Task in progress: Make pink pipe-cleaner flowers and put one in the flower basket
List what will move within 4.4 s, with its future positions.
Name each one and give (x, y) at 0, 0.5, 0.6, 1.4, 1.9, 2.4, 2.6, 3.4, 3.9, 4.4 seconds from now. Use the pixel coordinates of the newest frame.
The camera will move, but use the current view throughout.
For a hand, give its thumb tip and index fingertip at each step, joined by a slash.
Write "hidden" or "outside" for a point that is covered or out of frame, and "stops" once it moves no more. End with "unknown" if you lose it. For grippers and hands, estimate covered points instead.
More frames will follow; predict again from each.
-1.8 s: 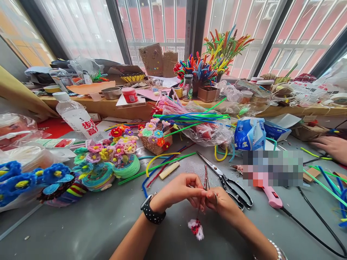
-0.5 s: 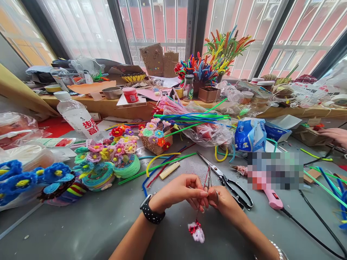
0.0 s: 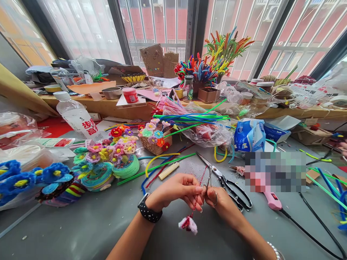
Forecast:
pink pipe-cleaner flower: (188, 224) (189, 226) (188, 227) (189, 228) (192, 227) (192, 229) (193, 230) (192, 233) (192, 231) (172, 209)
left hand: (206, 188)/(199, 194) (206, 190)/(200, 196) (206, 190)/(200, 196) (206, 191)/(199, 194) (207, 190)/(198, 192) (209, 194)/(200, 195) (209, 194)/(200, 195) (209, 195)/(200, 195) (209, 195)/(199, 194) (194, 182)/(187, 184)
right hand: (210, 188)/(209, 209) (204, 192)/(202, 211) (203, 193)/(203, 211) (210, 189)/(205, 211) (212, 189)/(200, 215) (207, 191)/(202, 219) (209, 192)/(203, 220) (208, 194)/(203, 220) (208, 192)/(206, 219) (210, 193)/(208, 213)

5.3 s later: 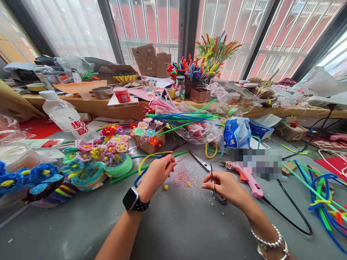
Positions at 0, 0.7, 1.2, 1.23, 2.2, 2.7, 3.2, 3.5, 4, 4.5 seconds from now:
pink pipe-cleaner flower: hidden (166, 182) (165, 181) (165, 181) (167, 185) (165, 190) (168, 189) (168, 190) (161, 193) (165, 188)
small silver scissors: (213, 178) (211, 167) (199, 158) (199, 158) (209, 166) (212, 172) (213, 178) (204, 174) (194, 165) (202, 167)
left hand: (177, 163)/(175, 167) (175, 155)/(171, 162) (172, 155)/(170, 161) (172, 155)/(170, 161) (175, 161)/(175, 168) (174, 165)/(173, 171) (176, 164)/(177, 170) (179, 165)/(178, 171) (172, 169)/(171, 174) (174, 163)/(173, 168)
right hand: (200, 184)/(204, 185) (204, 163)/(193, 167) (194, 154)/(184, 160) (194, 154)/(184, 160) (203, 161)/(193, 164) (207, 167)/(198, 169) (205, 173)/(196, 173) (196, 170)/(187, 170) (187, 163)/(179, 166) (199, 157)/(186, 162)

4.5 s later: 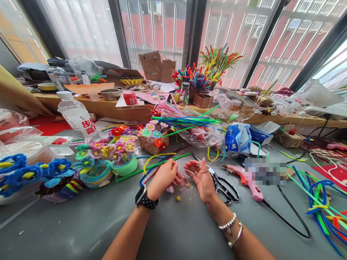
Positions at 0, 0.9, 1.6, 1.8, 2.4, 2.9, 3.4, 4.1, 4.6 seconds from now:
pink pipe-cleaner flower: (170, 188) (173, 183) (169, 198) (170, 184) (168, 180) (168, 181) stops
small silver scissors: (207, 169) (210, 161) (186, 171) (178, 163) (174, 160) (175, 161) (177, 164) stops
left hand: (179, 165)/(178, 169) (179, 157)/(177, 161) (185, 168)/(184, 175) (176, 156)/(175, 161) (171, 152)/(172, 154) (173, 154)/(175, 157) (175, 156)/(176, 159) stops
right hand: (204, 160)/(191, 164) (198, 164)/(189, 168) (177, 184)/(179, 194) (195, 164)/(189, 165) (188, 202)/(194, 176) (183, 187)/(185, 166) (192, 167)/(188, 163) (188, 174)/(188, 168) (191, 167)/(191, 162)

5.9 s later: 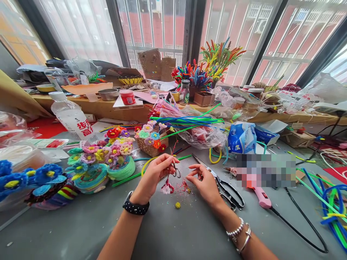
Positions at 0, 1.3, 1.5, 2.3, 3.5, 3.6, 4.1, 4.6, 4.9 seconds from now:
pink pipe-cleaner flower: (168, 188) (172, 174) (172, 170) (189, 173) (191, 174) (192, 174) (179, 158) (208, 195) (201, 184)
small silver scissors: (175, 169) (201, 168) (194, 172) hidden (198, 173) stops
small yellow pom-pom: (178, 205) (178, 205) (178, 205) (178, 205) (195, 173) (195, 172) (185, 189) (178, 197) (173, 204)
left hand: (175, 158)/(177, 162) (169, 154)/(169, 156) (167, 155)/(169, 158) (187, 165)/(189, 168) (192, 167)/(191, 171) (191, 169)/(191, 170) (177, 159)/(176, 157) (205, 186)/(202, 184) (200, 180)/(196, 178)
right hand: (187, 175)/(189, 168) (202, 170)/(201, 176) (201, 170)/(202, 179) (193, 178)/(193, 181) (199, 176)/(197, 177) (199, 175)/(197, 176) (189, 189)/(188, 192) (184, 189)/(180, 192) (182, 193)/(176, 186)

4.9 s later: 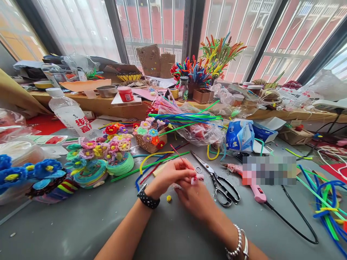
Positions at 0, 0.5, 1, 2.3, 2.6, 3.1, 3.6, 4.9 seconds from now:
pink pipe-cleaner flower: (197, 179) (189, 175) (189, 174) (191, 163) stops
pink hot glue gun: (250, 178) (250, 178) (247, 175) (226, 155) (226, 157) (228, 159) (229, 160) (231, 165)
left hand: (196, 175)/(192, 174) (186, 168)/(182, 170) (187, 168)/(184, 169) (187, 163)/(186, 161) stops
right hand: (179, 188)/(173, 182) (220, 174)/(219, 188) (242, 179)/(253, 182) (221, 167)/(230, 158) (219, 169)/(230, 164) (225, 169)/(234, 175) (227, 171)/(234, 176) (231, 174)/(233, 168)

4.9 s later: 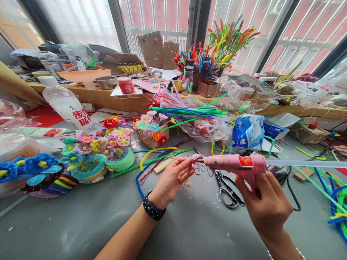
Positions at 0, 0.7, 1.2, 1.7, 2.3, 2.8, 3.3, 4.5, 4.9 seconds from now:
pink pipe-cleaner flower: (197, 160) (193, 159) (194, 159) (194, 159) (195, 160) (194, 160) (195, 159) (182, 163) (161, 146)
pink hot glue gun: (241, 165) (236, 166) (234, 166) (237, 165) (237, 168) (237, 166) (238, 164) (244, 155) (246, 154)
left hand: (191, 160)/(189, 161) (189, 159)/(188, 160) (188, 159)/(188, 161) (189, 159)/(188, 161) (189, 159)/(189, 160) (189, 157)/(189, 159) (189, 158)/(188, 159) (176, 155)/(176, 160) (158, 147)/(158, 149)
right hand: (240, 175)/(242, 169) (236, 176)/(245, 162) (232, 175)/(243, 162) (236, 175)/(246, 163) (235, 176)/(244, 165) (237, 176)/(240, 170) (236, 175)/(241, 177) (235, 166)/(245, 170) (252, 170)/(244, 158)

